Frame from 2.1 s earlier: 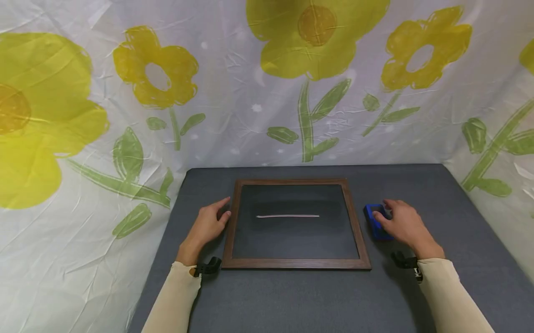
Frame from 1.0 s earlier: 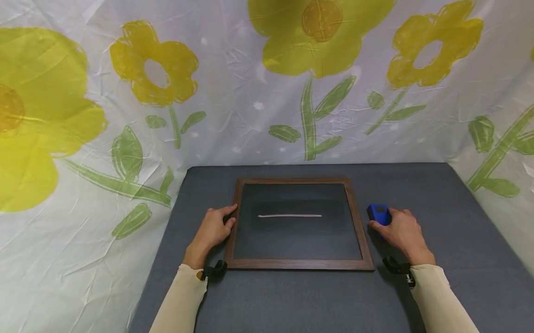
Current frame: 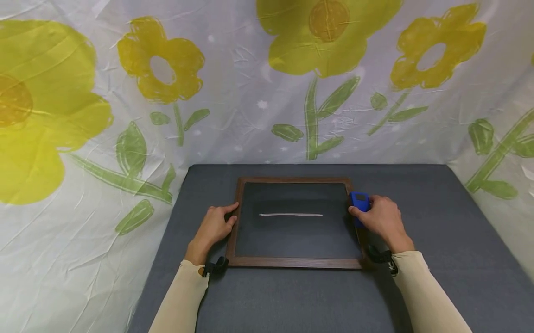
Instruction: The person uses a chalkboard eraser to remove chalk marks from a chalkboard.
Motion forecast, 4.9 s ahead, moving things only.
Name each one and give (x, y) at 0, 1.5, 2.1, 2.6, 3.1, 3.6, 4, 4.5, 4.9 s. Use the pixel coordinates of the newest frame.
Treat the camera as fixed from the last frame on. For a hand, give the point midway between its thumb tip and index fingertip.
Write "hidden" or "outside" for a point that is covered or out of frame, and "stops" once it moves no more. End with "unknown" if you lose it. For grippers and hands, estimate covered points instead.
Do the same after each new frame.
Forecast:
blue chalkboard eraser: (361, 208) (334, 213) (308, 213) (292, 213) (276, 212) (264, 212) (256, 212) stops
right hand: (354, 205) (328, 211) (301, 210) (285, 208) (268, 208) (256, 205) (248, 205) stops

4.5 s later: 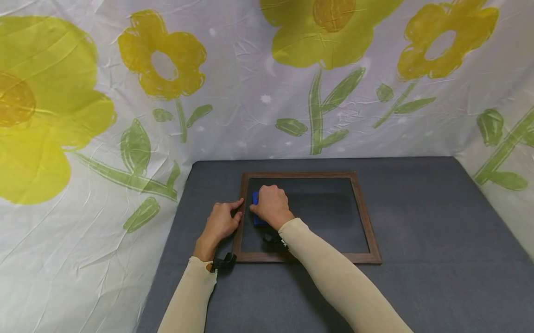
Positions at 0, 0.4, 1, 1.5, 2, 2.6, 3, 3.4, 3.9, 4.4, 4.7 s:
blue chalkboard eraser: (259, 208) (260, 208) (271, 208) (283, 207) (300, 207) (320, 206) (330, 206) (343, 206) stops
right hand: (251, 203) (253, 203) (263, 204) (276, 203) (293, 201) (314, 201) (325, 201) (337, 201) stops

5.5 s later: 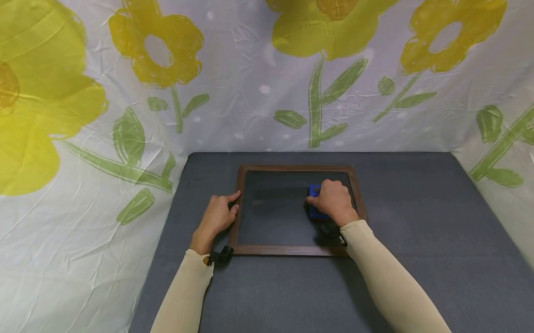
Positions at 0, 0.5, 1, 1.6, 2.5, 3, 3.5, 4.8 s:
blue chalkboard eraser: (317, 201) (299, 202) (283, 202) (267, 202) (253, 205) (254, 205) (255, 205) (287, 205)
right hand: (311, 195) (291, 196) (276, 197) (260, 198) (245, 202) (246, 200) (249, 199) (279, 200)

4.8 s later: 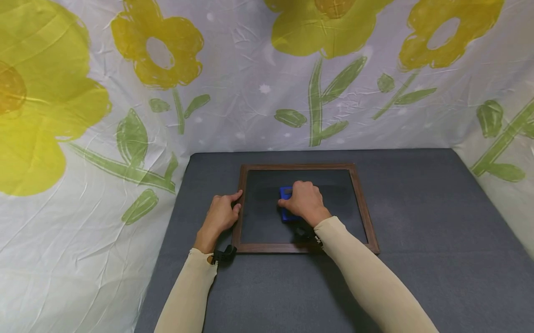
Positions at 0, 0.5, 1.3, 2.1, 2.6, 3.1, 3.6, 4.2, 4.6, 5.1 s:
blue chalkboard eraser: (289, 203) (303, 202) (328, 201) (343, 200) (346, 200) (346, 200) (345, 200) (335, 202) (324, 202) (309, 203)
right hand: (281, 199) (296, 198) (321, 195) (337, 195) (339, 196) (339, 195) (338, 196) (328, 196) (317, 197) (302, 198)

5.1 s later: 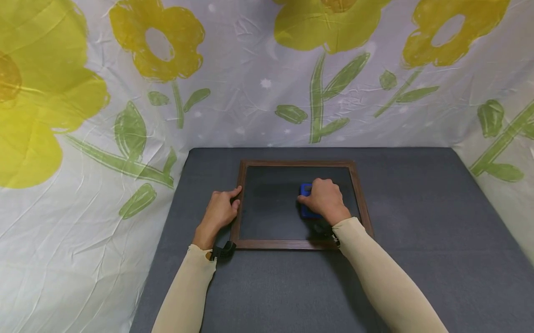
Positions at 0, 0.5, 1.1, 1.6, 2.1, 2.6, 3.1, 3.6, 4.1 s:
blue chalkboard eraser: (309, 200) (299, 200) (282, 201) (274, 201) (265, 201) (259, 201) stops
right hand: (301, 195) (291, 195) (275, 196) (266, 198) (257, 198) (250, 196) (246, 198) (247, 195) (248, 194)

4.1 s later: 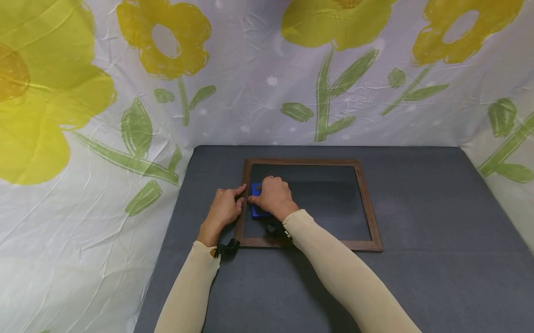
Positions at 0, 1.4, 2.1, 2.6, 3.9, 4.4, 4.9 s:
blue chalkboard eraser: (259, 200) (272, 201) (281, 201) (289, 200) (306, 198) (316, 198) (325, 197)
right hand: (253, 193) (267, 193) (274, 193) (282, 193) (300, 192) (309, 191) (319, 191)

